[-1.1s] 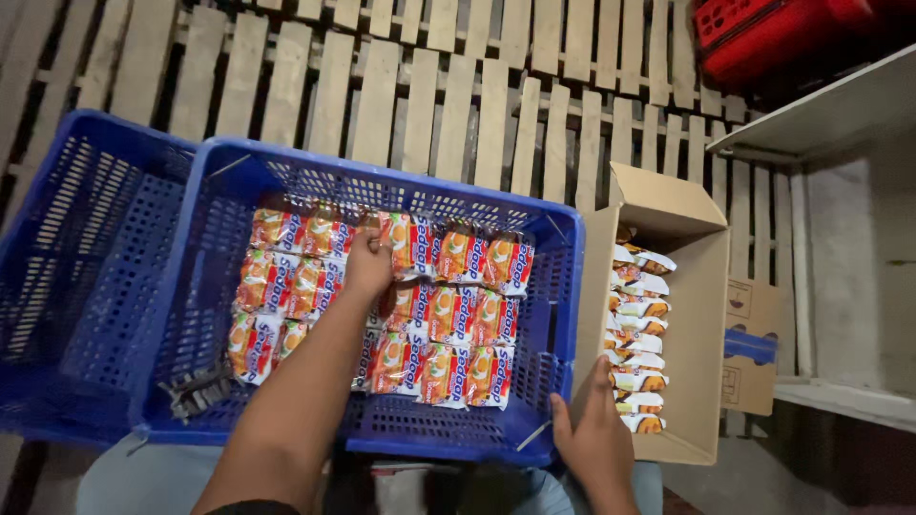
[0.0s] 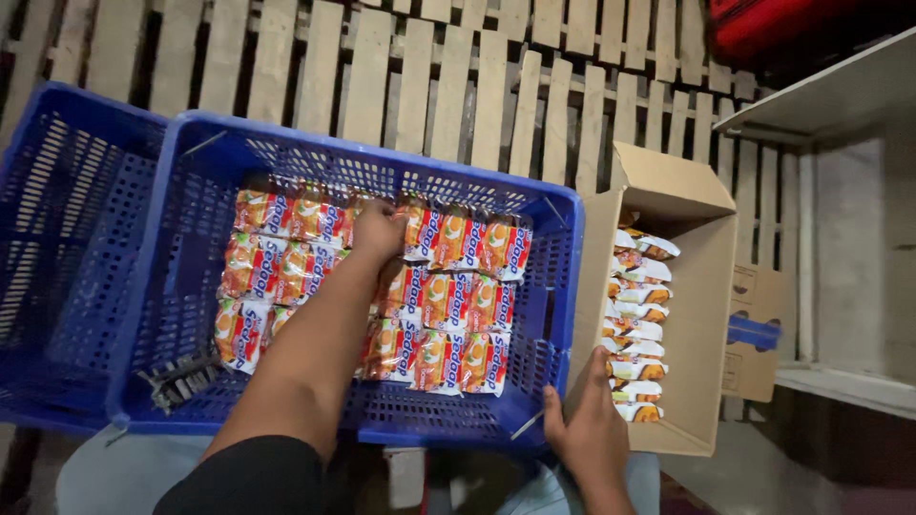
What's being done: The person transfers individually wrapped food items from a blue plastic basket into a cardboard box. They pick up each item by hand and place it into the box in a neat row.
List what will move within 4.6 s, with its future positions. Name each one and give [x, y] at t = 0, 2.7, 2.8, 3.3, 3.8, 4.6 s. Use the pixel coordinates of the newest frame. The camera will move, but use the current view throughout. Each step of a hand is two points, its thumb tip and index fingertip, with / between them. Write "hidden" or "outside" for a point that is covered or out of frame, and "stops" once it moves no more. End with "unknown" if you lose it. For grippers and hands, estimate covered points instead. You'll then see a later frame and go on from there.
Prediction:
Sedaap noodle packet: hidden [710, 324] [715, 358] [497, 449] [362, 344] [366, 220]
left hand: [404, 215]/[394, 214] [421, 404]/[411, 399] [425, 393]/[412, 387] [479, 447]/[445, 366] [328, 334]/[312, 301] [361, 198]/[346, 195]
right hand: [550, 391]/[602, 348] [721, 371]/[724, 389] [730, 418]/[732, 427] outside [561, 389]/[613, 349] [551, 389]/[610, 352]

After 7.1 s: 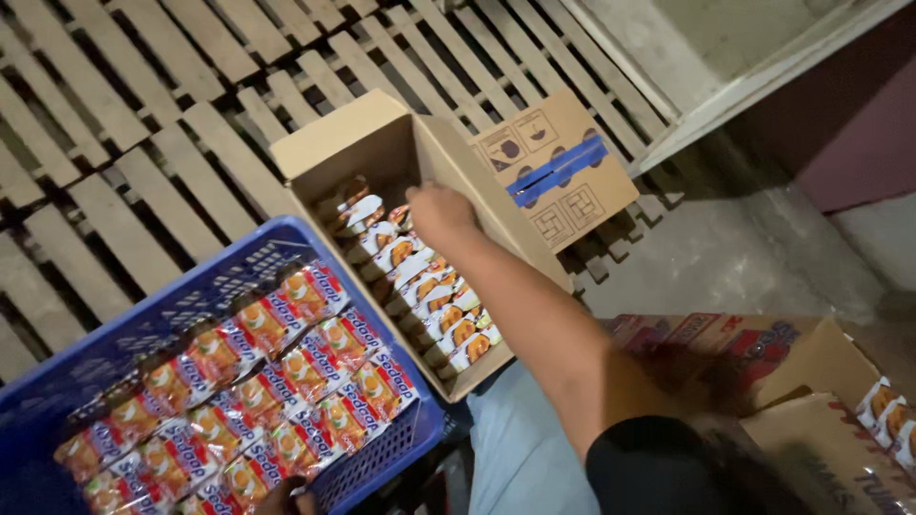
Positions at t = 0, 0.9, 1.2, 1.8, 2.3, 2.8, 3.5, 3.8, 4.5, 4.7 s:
Sedaap noodle packet: [408, 222] [361, 459] [344, 500] outside [96, 472] [121, 415] stops
left hand: [303, 490]/[304, 476] outside/[299, 456] outside/[270, 490] outside [91, 498]/[69, 478] [101, 434]/[106, 433] [102, 444]/[84, 425] [109, 513]/[85, 464] outside/[302, 507] [300, 505]/[304, 502]
right hand: [435, 213]/[417, 206] outside outside [388, 399]/[399, 325] [395, 396]/[408, 318] [387, 401]/[411, 327] [386, 405]/[409, 332] [380, 406]/[401, 335] [450, 363]/[445, 342] [521, 283]/[522, 268]

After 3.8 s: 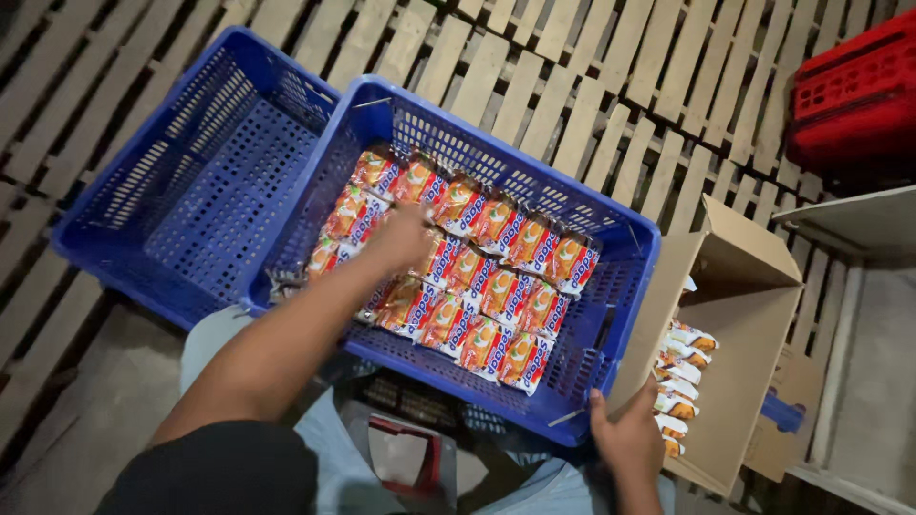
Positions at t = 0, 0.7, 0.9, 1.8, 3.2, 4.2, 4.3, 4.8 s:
Sedaap noodle packet: hidden hidden hidden [664, 334] [606, 424] [391, 160] [386, 155] [378, 166]
left hand: [421, 242]/[433, 202] [483, 380]/[471, 371] [496, 376]/[477, 371] [476, 349]/[469, 342] [596, 459]/[581, 392] [379, 177]/[378, 166] [378, 168]/[374, 159] [386, 209]/[393, 162]
right hand: [596, 393]/[651, 376] [675, 434]/[692, 421] [767, 454]/[776, 448] [697, 349]/[684, 343] outside/[621, 510] [593, 408]/[664, 386] stops

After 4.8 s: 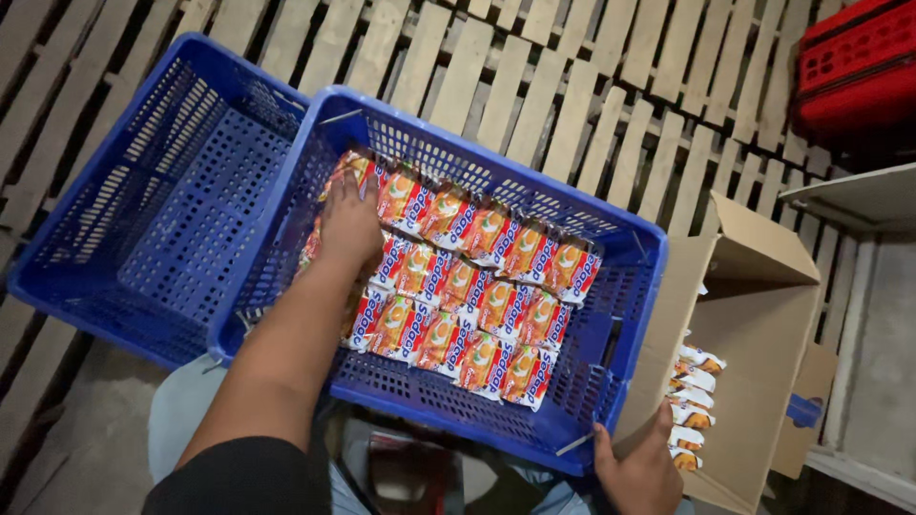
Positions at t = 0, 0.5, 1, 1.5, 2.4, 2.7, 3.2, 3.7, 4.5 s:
Sedaap noodle packet: hidden hidden hidden hidden [730, 399] [686, 368] [707, 373] outside [462, 372]
left hand: [366, 226]/[370, 174] [367, 249]/[370, 172] [460, 415]/[459, 395] [483, 410]/[459, 390] [463, 394]/[444, 392] [445, 378]/[430, 371] [471, 393]/[452, 385] [531, 426]/[528, 402] [441, 365]/[435, 334]
right hand: [597, 428]/[670, 403] [598, 427]/[668, 400] [588, 424]/[646, 409] [606, 445]/[670, 407] [738, 394]/[724, 369] [696, 373]/[683, 345] [714, 387]/[709, 361] outside [620, 446]/[671, 408]

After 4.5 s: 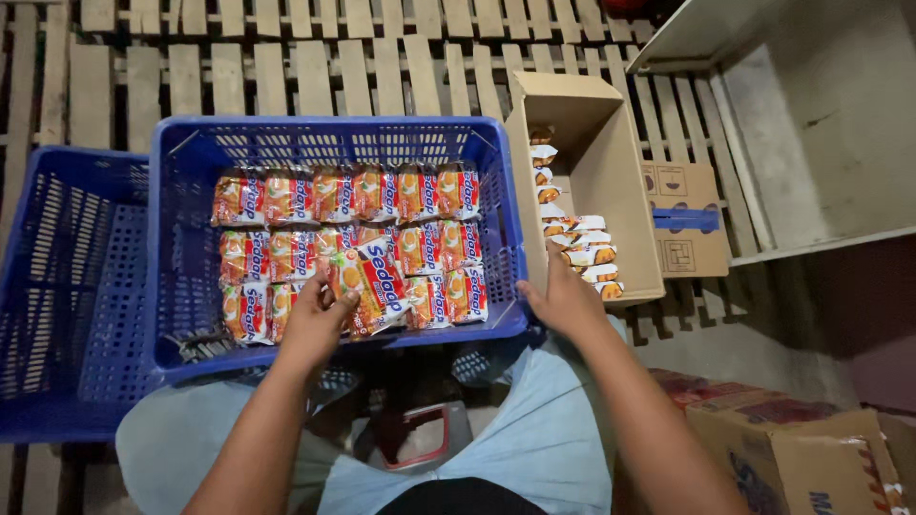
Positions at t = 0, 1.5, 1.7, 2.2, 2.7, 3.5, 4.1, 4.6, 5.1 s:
Sedaap noodle packet: [368, 286] [459, 243] stops
Sedaap noodle packet: hidden hidden hidden hidden [577, 234] [593, 225] [489, 299] [401, 265] [406, 257]
left hand: [354, 293]/[342, 275] [431, 286]/[420, 278] [395, 325]/[391, 304] [412, 299]/[387, 319] [377, 313]/[362, 326] [410, 302]/[390, 315] [478, 324]/[467, 295] [391, 273]/[367, 252] [400, 255]/[388, 241]
right hand: [520, 285]/[548, 240] [504, 299]/[542, 247] [506, 296]/[544, 247] [568, 254]/[568, 241] [603, 219]/[591, 201] [614, 259]/[601, 226] [520, 346]/[511, 331] [518, 277]/[548, 234] [504, 282]/[544, 242]

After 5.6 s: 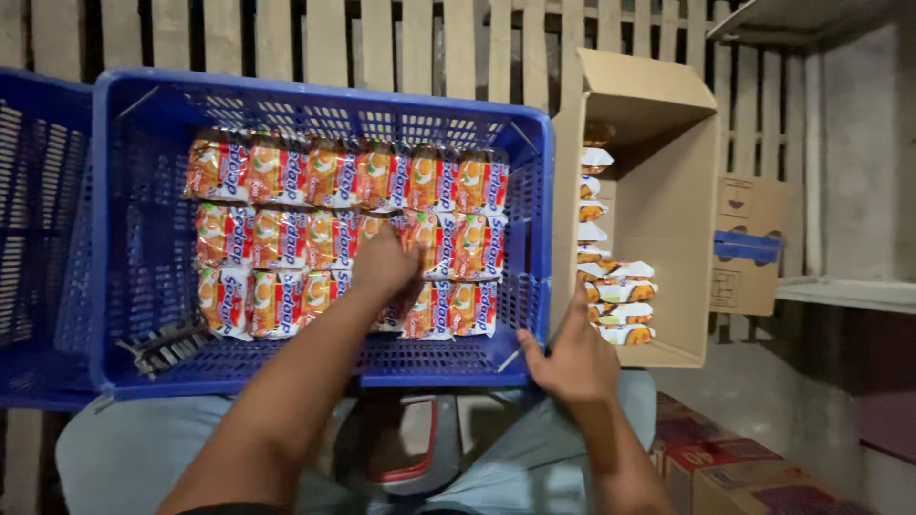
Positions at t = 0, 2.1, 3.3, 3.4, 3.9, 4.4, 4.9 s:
Sedaap noodle packet: hidden [649, 285] [382, 307] [374, 287] [380, 240] stops
left hand: [422, 248]/[399, 243] [410, 341]/[398, 336] [366, 309]/[345, 281] [363, 289]/[341, 261] [375, 243]/[366, 231] [359, 260]/[329, 226] [399, 360]/[391, 337]
right hand: [525, 334]/[583, 281] [671, 314]/[657, 304] [549, 326]/[577, 293] [556, 325]/[587, 292] [559, 327]/[583, 298] [558, 327]/[581, 296] [552, 321]/[584, 296]

